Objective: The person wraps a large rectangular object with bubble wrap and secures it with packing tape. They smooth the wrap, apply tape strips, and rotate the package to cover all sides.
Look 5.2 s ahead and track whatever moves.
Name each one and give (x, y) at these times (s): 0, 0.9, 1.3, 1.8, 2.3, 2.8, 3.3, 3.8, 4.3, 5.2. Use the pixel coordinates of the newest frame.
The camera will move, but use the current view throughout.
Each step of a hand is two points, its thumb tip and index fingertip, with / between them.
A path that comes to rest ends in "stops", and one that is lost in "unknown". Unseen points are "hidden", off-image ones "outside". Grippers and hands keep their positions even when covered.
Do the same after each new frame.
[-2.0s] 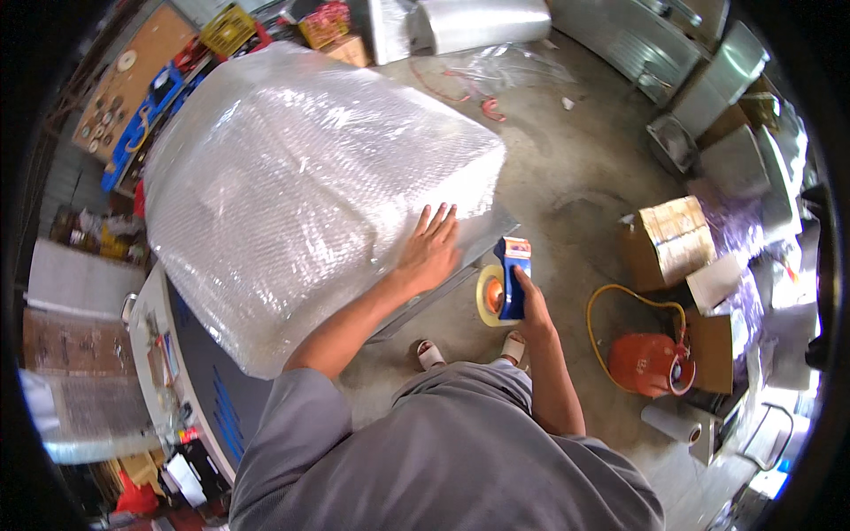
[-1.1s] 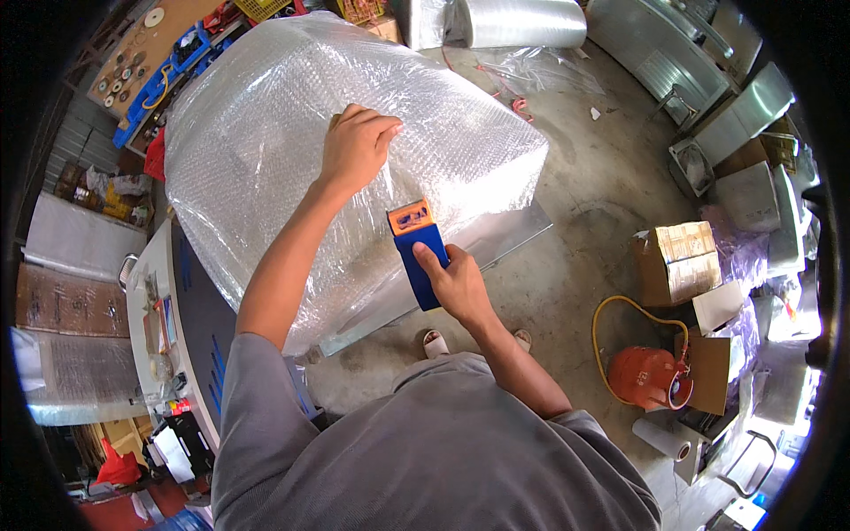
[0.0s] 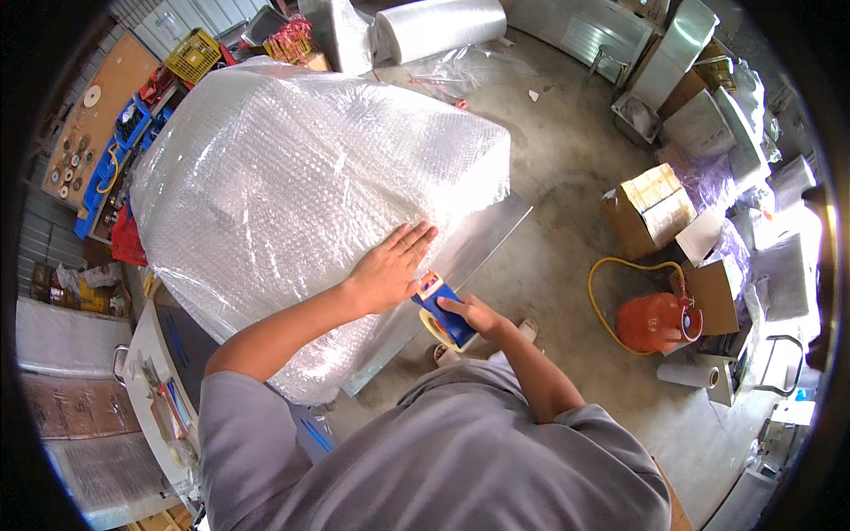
blue and orange packing tape dispenser: (442, 312) (497, 336) (533, 293) (547, 282) (540, 280) (561, 293) (557, 291) (563, 286) (552, 262) (582, 246)
left hand: (420, 278)/(430, 238) (404, 314)/(429, 264) (421, 235)/(377, 194) (396, 202)/(342, 172) (415, 233)/(365, 214) (400, 208)/(361, 191) (426, 245)/(385, 225) (429, 261)/(391, 238) (492, 256)/(459, 230) (569, 220)/(568, 218)
right hand: (438, 296)/(438, 314) (488, 329)/(505, 335) (527, 285)/(541, 296) (543, 269)/(554, 287) (536, 268)/(547, 281) (555, 282)/(567, 293) (552, 281)/(562, 293) (557, 276)/(567, 291) (555, 259)/(554, 268) (593, 257)/(580, 249)

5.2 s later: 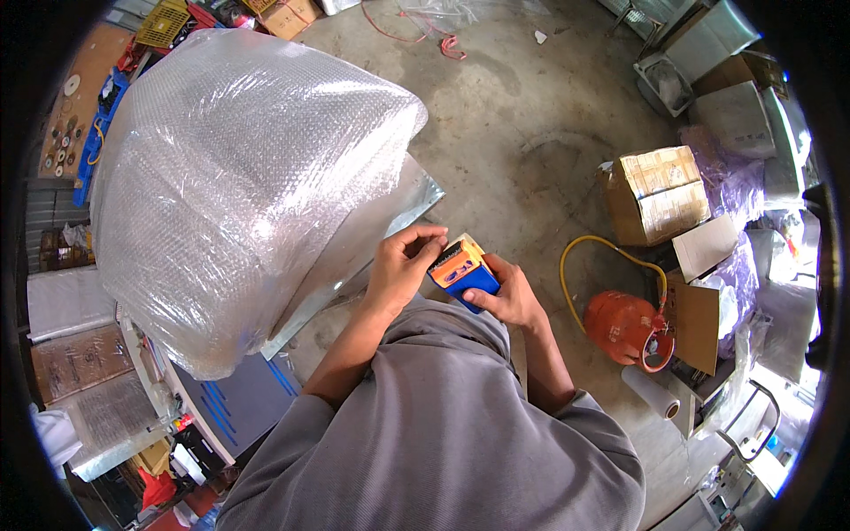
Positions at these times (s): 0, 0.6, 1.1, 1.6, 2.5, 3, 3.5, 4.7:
blue and orange packing tape dispenser: (462, 271) (454, 275) (434, 197) (408, 175) (357, 231) (362, 264) (368, 289) (431, 194)
left hand: (440, 240)/(445, 234) (388, 202)/(385, 204) (386, 185)/(389, 188) (382, 193)/(378, 192) (372, 249)/(377, 228) (342, 216)/(362, 195) (330, 228)/(347, 208) (412, 167)/(418, 175)
right hand: (463, 295)/(469, 270) (455, 297)/(471, 268) (433, 195)/(438, 201) (418, 150)/(406, 169) (366, 211)/(344, 228) (355, 238)/(350, 260) (348, 274)/(355, 290) (434, 210)/(445, 195)

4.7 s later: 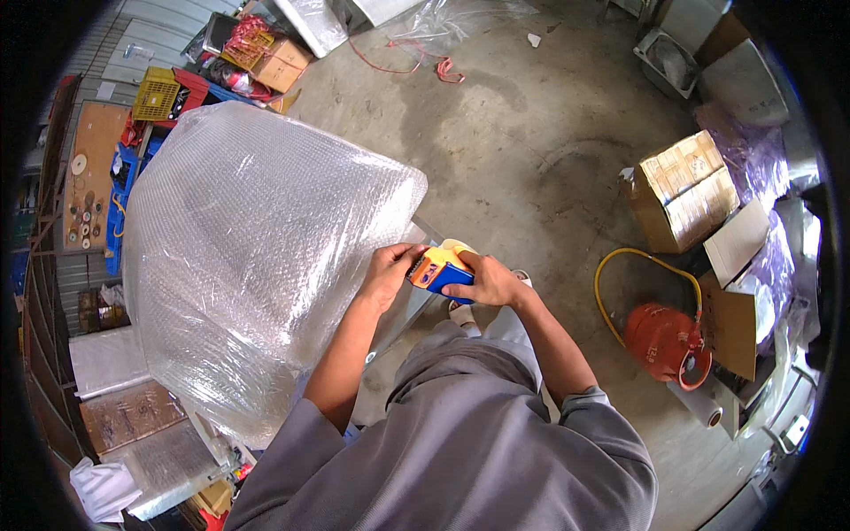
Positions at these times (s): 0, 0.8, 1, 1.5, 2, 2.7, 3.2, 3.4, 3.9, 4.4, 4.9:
blue and orange packing tape dispenser: (442, 272) (444, 217) (448, 222) (504, 260) (525, 268) (410, 334) (380, 321) (386, 333) (415, 319) (423, 310) (413, 280)
left hand: (418, 248)/(427, 251) (363, 225)/(345, 201) (422, 234)/(428, 213) (412, 235)/(419, 213) (473, 229)/(461, 213) (357, 298)/(357, 297) (341, 277)/(346, 243) (357, 324)/(367, 295) (355, 316)/(367, 289) (346, 318)/(353, 293) (352, 327)/(358, 300)
right hand: (445, 293)/(457, 267) (441, 223)/(456, 207) (436, 227)/(452, 218) (489, 244)/(504, 260) (522, 264)/(524, 272) (405, 337)/(413, 328) (367, 303)/(375, 317) (367, 310)/(373, 320) (378, 317)/(391, 321) (394, 336)/(402, 316) (434, 253)/(411, 261)

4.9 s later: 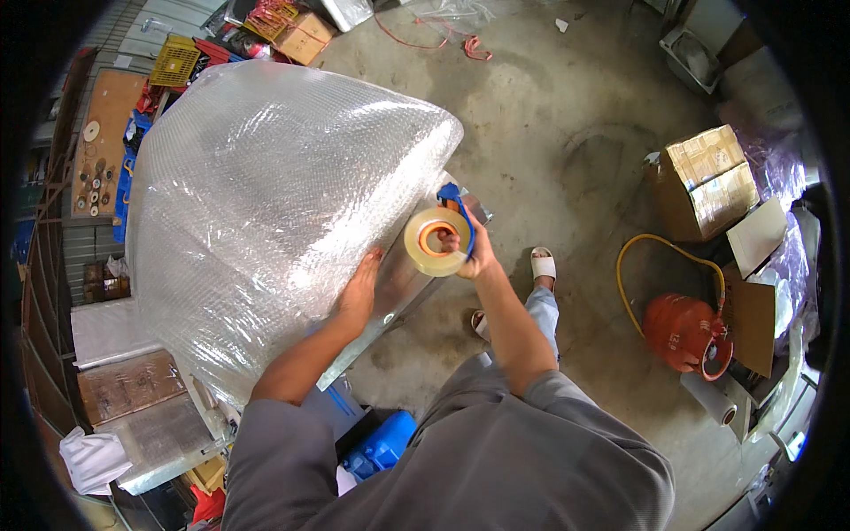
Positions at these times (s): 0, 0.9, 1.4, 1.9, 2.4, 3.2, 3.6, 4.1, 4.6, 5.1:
blue and orange packing tape dispenser: (442, 232) (361, 313) (380, 349) (463, 342) (588, 218) (536, 35) (467, 28) (395, 10) (335, 25) (263, 70)
left hand: (370, 284)/(379, 256) (390, 422)/(386, 409) (388, 304)/(380, 273) (406, 309)/(392, 301) (422, 214)/(417, 209) (424, 282)/(421, 275) (324, 128)/(289, 142) (243, 83)/(228, 96) (167, 144)/(154, 160) (215, 131)/(201, 150)
right hand: (466, 205)/(441, 212) (377, 275)/(359, 301) (356, 339)/(362, 347) (443, 342)/(460, 335) (576, 203)/(587, 219) (525, 22)/(531, 37) (454, 18)/(467, 27) (378, 8)/(397, 13) (321, 29)/(338, 28) (254, 76)/(267, 71)

